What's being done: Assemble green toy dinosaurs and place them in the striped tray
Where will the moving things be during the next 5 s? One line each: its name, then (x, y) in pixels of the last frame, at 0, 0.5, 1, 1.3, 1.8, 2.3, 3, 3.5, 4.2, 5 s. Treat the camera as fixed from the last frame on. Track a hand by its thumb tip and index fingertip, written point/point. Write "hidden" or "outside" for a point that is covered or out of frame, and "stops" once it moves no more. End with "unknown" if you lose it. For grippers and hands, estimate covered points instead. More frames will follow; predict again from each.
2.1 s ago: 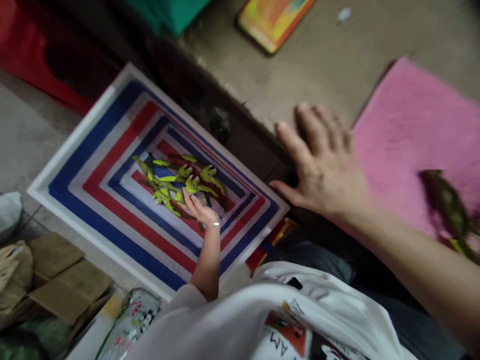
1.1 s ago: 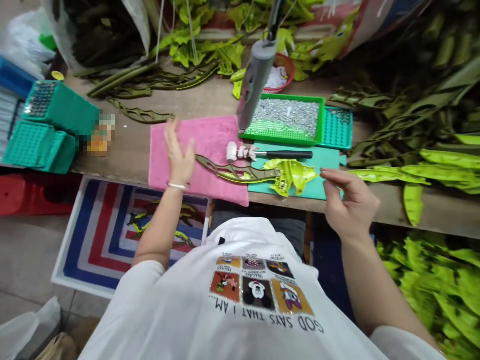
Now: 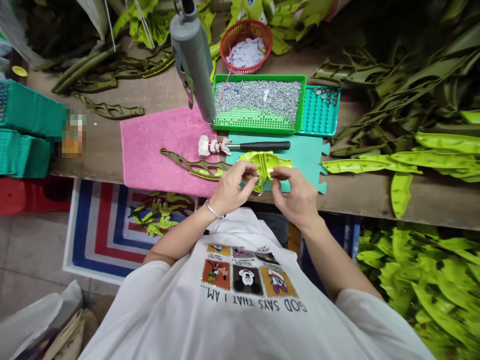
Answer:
left hand: (255, 178)/(257, 173) (259, 171)/(259, 170) (249, 173)/(255, 168) (248, 172)/(254, 165) (243, 181)/(252, 159) (241, 191)/(259, 187) (244, 193)/(254, 190) stops
right hand: (276, 181)/(270, 168) (257, 184)/(276, 154) (258, 180)/(263, 165) (260, 180)/(261, 167) (257, 181)/(256, 168) (257, 197)/(264, 191) (264, 192)/(264, 189) (262, 195)/(261, 195) (264, 190)/(263, 192) (264, 188)/(269, 193)

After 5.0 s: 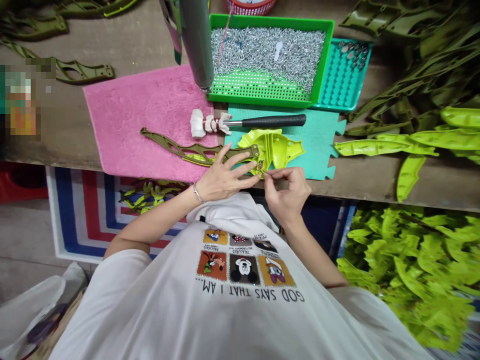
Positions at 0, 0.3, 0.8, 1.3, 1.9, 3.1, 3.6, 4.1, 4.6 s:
curved olive horn frame: (194, 153) (194, 154) (195, 152) (196, 153) (197, 151) (183, 150) stops
hollow lime dinosaur head half: (273, 150) (272, 150) (272, 150) (273, 150) (274, 151) (263, 150) stops
lime dinosaur head half with blue eye: hidden hidden hidden hidden hidden outside outside (319, 59) (278, 156)
left hand: (244, 182)/(257, 179) (244, 183)/(259, 180) (244, 182)/(259, 175) (246, 180)/(259, 174) (247, 176)/(258, 174) (255, 182)/(262, 175) (252, 183)/(264, 176) stops
right hand: (268, 175)/(273, 180) (267, 173)/(275, 178) (268, 173)/(277, 177) (269, 174)/(277, 179) (268, 174)/(278, 179) outside outside unknown

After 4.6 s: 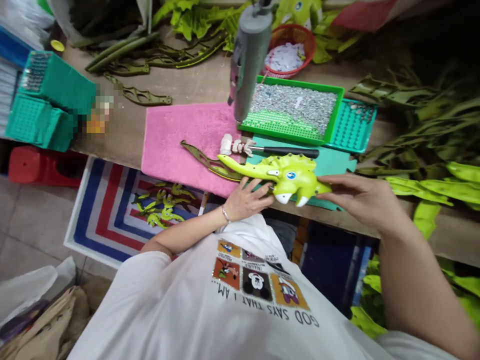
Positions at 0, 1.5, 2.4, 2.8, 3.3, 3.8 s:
curved olive horn frame: (212, 165) (212, 165) (212, 165) (206, 157) (199, 151) (192, 155)
lime dinosaur head half with blue eye: (295, 180) (287, 173) (286, 172) (297, 164) (298, 165) (285, 171)
left hand: (266, 204)/(273, 199) (255, 179)/(256, 164) (256, 178)/(260, 165) (258, 172)/(265, 155) (217, 161)/(221, 148) (209, 172)/(214, 168)
right hand: (319, 194)/(317, 181) (311, 185)/(308, 173) (308, 170)/(309, 175) (292, 186)/(301, 166) (250, 167)/(248, 153) (224, 179)/(215, 173)

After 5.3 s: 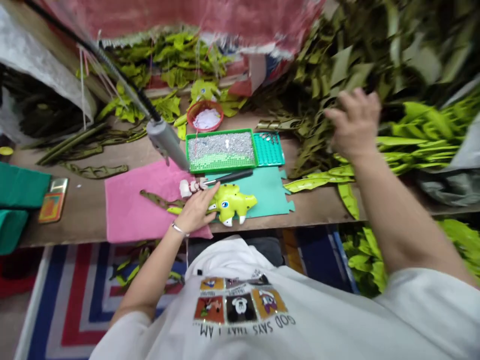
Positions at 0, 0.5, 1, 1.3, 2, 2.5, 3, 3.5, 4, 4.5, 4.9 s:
curved olive horn frame: (169, 204) (169, 204) (169, 204) (169, 204) (169, 204) (159, 212) (159, 213) (146, 210) (117, 189) (112, 190) (115, 197)
lime dinosaur head half with blue eye: (231, 203) (223, 205) (224, 205) (222, 209) (222, 214) (222, 210) (222, 211) (216, 212) (183, 210) (182, 208) (188, 211)
long olive lattice tail frame: hidden (299, 176) (290, 177) (288, 184) (285, 185) (280, 179) (280, 186) (283, 185) (256, 196) (245, 200) (247, 199)
left hand: (212, 210)/(218, 182) (202, 212)/(218, 195) (202, 212)/(218, 195) (201, 214)/(217, 198) (202, 217)/(217, 202) (201, 216)/(216, 200) (201, 215)/(217, 200) (195, 220)/(203, 205) (183, 222)/(183, 207) (187, 223)/(183, 217) (194, 224)/(190, 216)
right hand: (329, 122)/(321, 114) (273, 187)/(268, 182) (256, 193)/(250, 193) (242, 208)/(246, 200) (244, 203)/(242, 203) (245, 202)/(241, 204) (247, 201)/(242, 202) (234, 207)/(240, 200) (257, 205)/(252, 199) (291, 163)/(283, 160) (219, 215)/(213, 199)

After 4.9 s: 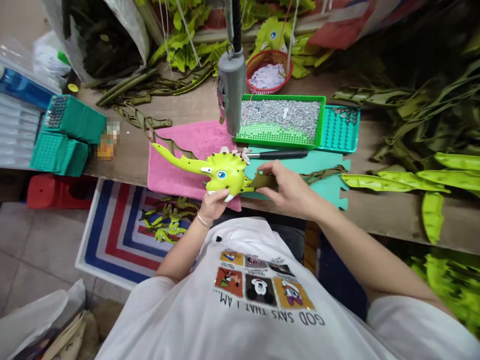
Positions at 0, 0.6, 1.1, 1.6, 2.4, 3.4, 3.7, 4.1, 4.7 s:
curved olive horn frame: (164, 141) (157, 140) (171, 142) (170, 141) (171, 141) (179, 145) (178, 145) stops
lime dinosaur head half with blue eye: (227, 175) (216, 175) (213, 174) (214, 170) (214, 168) (215, 168) (215, 167) (214, 167) (213, 162)
long olive lattice tail frame: (299, 178) (292, 183) (283, 182) (276, 185) (284, 177) (312, 174) (312, 172) (310, 178) (311, 168)
curved lime tail shell: hidden hidden hidden hidden hidden (290, 192) (291, 182) (286, 204) (289, 192)
left hand: (230, 190)/(226, 182) (238, 186)/(229, 180) (244, 198)/(247, 199) (250, 160)/(253, 155) (256, 162)/(259, 153) (262, 194)/(265, 177) (263, 192)/(259, 180) (262, 203)/(263, 177) (261, 194)/(258, 178)
right hand: (259, 188)/(257, 170) (246, 194)/(241, 176) (241, 190)/(238, 182) (355, 156)/(350, 153) (297, 68)/(303, 76) (291, 201)/(300, 190) (288, 187)/(295, 173) (275, 187)/(272, 191) (272, 198)/(281, 185)

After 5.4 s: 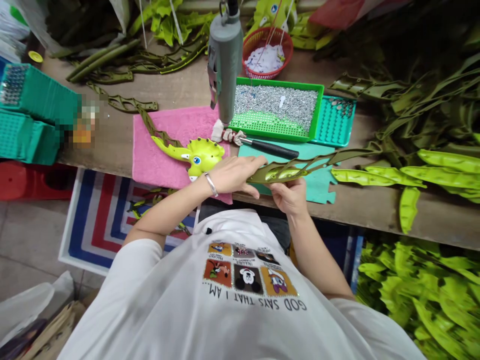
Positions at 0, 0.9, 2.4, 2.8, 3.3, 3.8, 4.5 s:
curved olive horn frame: (158, 134) (171, 131) (163, 135) (164, 135) (163, 135) (166, 132) (168, 127)
lime dinosaur head half with blue eye: (203, 158) (214, 159) stops
long olive lattice tail frame: (305, 165) (298, 171) (292, 170) (291, 170) (291, 169) (297, 168) (298, 168)
curved lime tail shell: (361, 177) (370, 172) (266, 180) (266, 180) (266, 180) (278, 176) (279, 176)
left hand: (257, 195)/(261, 169) (261, 189)/(257, 171) (273, 165)/(260, 181) (275, 162)/(258, 179) (276, 160)/(254, 176) (259, 187)/(258, 180) (252, 186)/(260, 172)
right hand: (269, 183)/(275, 170) (332, 181)/(331, 168) (272, 186)/(263, 174) (271, 186)/(261, 173) (268, 186)/(261, 171) (291, 177)/(313, 153) (302, 170)/(302, 178)

